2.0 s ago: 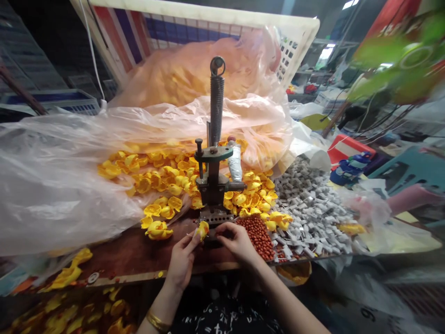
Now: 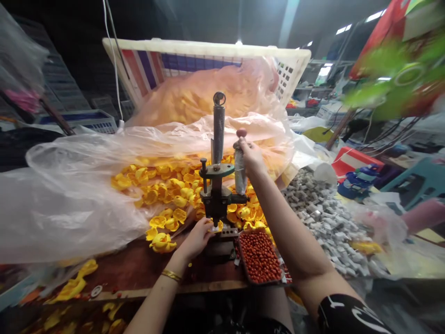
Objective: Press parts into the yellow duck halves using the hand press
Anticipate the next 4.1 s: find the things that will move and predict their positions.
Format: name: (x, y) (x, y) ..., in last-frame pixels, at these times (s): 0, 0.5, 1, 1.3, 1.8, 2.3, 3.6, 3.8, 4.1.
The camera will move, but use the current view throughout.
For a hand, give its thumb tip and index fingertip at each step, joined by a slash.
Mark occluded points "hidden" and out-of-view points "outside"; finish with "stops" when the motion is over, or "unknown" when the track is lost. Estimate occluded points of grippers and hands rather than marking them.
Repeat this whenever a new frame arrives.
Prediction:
yellow duck shell: (161, 242) (161, 242) (170, 245) (175, 247) (187, 245) (186, 243) (194, 248) (199, 259) (210, 236)
yellow duck shell: hidden hidden hidden (188, 243) (198, 251) (193, 238) (162, 245) stops
small grey wind-up gearbox: hidden hidden hidden (290, 210) (217, 242) (209, 249) hidden hidden (213, 249)

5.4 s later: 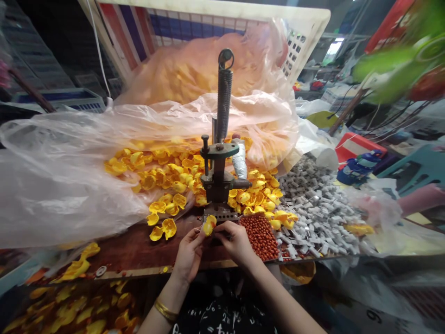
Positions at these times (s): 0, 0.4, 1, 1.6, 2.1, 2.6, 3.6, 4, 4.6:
yellow duck shell: (209, 225) (207, 210) (217, 210) hidden hidden hidden hidden hidden hidden
yellow duck shell: (163, 230) (163, 230) (163, 230) (163, 230) (173, 229) (200, 229) (211, 222) (203, 221) (207, 220)
tape-wrapped press lever: (239, 159) (239, 159) (256, 146) (239, 160) stops
small grey wind-up gearbox: (205, 229) (208, 216) (213, 215) hidden hidden hidden hidden hidden hidden
small grey wind-up gearbox: hidden hidden hidden hidden hidden (286, 198) (213, 233) (201, 227) (203, 225)
left hand: (207, 231)/(206, 230) (212, 220)/(211, 215) (215, 216)/(217, 217) unknown
right hand: (216, 234)/(212, 234) (218, 221)/(218, 222) (247, 135)/(245, 142) (278, 184)/(276, 186) (282, 206)/(279, 202) (280, 198)/(281, 198) (218, 230)/(219, 231) (253, 227)/(250, 229) (225, 227)/(222, 224)

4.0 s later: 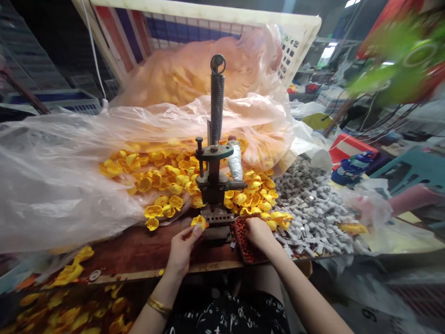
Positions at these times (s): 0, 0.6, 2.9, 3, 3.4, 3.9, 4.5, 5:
yellow duck shell: (152, 217) (152, 217) (152, 217) (154, 219) (162, 225) (205, 225) (197, 234) (197, 235)
small grey wind-up gearbox: hidden hidden hidden hidden (279, 196) (223, 226) (214, 232) (212, 235)
left hand: (203, 228)/(200, 225) (201, 226)/(202, 224) (133, 241)/(135, 245) unknown
right hand: (250, 228)/(247, 230) (221, 228)/(218, 226) (283, 203)/(281, 200) (281, 203)/(279, 202) (279, 195)/(279, 191) (222, 226)/(223, 219) (213, 234)/(207, 230) (207, 249)/(200, 253)

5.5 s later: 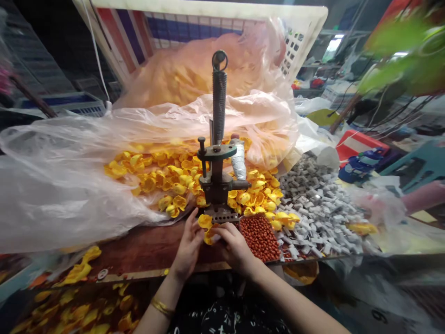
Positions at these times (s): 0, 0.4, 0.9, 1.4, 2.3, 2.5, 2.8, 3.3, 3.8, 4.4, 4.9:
yellow duck shell: (208, 228) (206, 225) (206, 224) (203, 215) (216, 212) (211, 214) (189, 218) hidden hidden hidden hidden
yellow duck shell: (165, 202) (165, 202) (165, 202) (165, 202) (165, 202) (165, 202) (165, 202) (165, 202) (161, 212) (186, 228) (189, 235)
tape-wrapped press lever: (238, 160) (238, 160) (238, 160) (238, 160) (261, 155) (238, 158) stops
small grey wind-up gearbox: (214, 238) (201, 231) (202, 229) (204, 220) (215, 218) hidden hidden hidden hidden hidden hidden
left hand: (205, 228)/(203, 213) (206, 236)/(202, 229) (204, 228)/(202, 227) (210, 222)/(209, 218) (218, 218)/(217, 216) (217, 215)/(214, 213) (193, 219)/(191, 218) (158, 221)/(157, 221) (165, 218)/(164, 213) (178, 222)/(183, 222) (189, 229)/(188, 226)
right hand: (215, 242)/(207, 234) (249, 222)/(246, 224) (216, 235)/(212, 234) (215, 223)/(214, 225) (256, 145)/(254, 144) (242, 136)/(239, 145) (280, 195)/(292, 200) (288, 197)/(290, 197) (281, 206)/(280, 202) (285, 201)/(284, 201) (284, 202)/(283, 197)

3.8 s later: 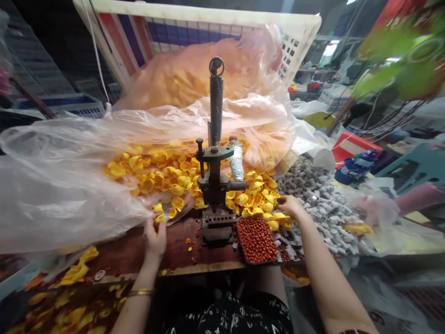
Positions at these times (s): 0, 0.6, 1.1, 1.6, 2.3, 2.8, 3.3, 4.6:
yellow duck shell: (159, 213) (184, 229) (187, 236) (202, 233) (203, 236) (210, 228) (198, 224) (203, 214)
small grey wind-up gearbox: hidden (281, 201) (284, 201) (218, 236) (213, 236) (209, 235) (195, 229) (204, 221)
left hand: (163, 220)/(162, 214) (176, 223)/(181, 223) (187, 230)/(186, 228) (201, 226)/(201, 227) (208, 227)/(205, 229) (212, 240)/(209, 224) (197, 228)/(198, 226) (209, 224)/(207, 217)
right hand: (279, 207)/(277, 203) (282, 202)/(281, 202) (280, 203)/(280, 198) (218, 242)/(219, 233) (215, 247)/(209, 247) (213, 241)/(209, 225) (250, 226)/(247, 230) (218, 222)/(218, 222)

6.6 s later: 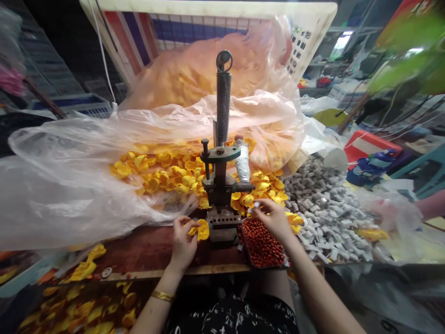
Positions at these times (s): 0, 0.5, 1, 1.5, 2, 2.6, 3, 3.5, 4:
yellow duck shell: (200, 229) (201, 231) (198, 227) (204, 234) (207, 224) (204, 226) (203, 225) (204, 225) (209, 225)
small grey wind-up gearbox: (257, 205) (215, 224) (213, 227) (211, 231) (209, 234) (200, 230) (200, 230) (200, 231) (204, 231)
small grey wind-up gearbox: hidden (214, 234) (214, 267) stops
left hand: (193, 230)/(199, 226) (192, 236)/(200, 226) (192, 230)/(201, 219) (196, 233)/(208, 220) (211, 239)/(211, 231) (203, 230)/(202, 226) (203, 231)/(202, 228) (202, 231)/(203, 228) (206, 232)/(208, 229)
right hand: (254, 209)/(253, 204) (214, 227)/(217, 222) (207, 227)/(210, 228) (207, 238)/(207, 221) (225, 232)/(223, 229) (252, 229)/(250, 230) (253, 229)/(250, 230) (254, 232)/(250, 233) (223, 233)/(221, 235)

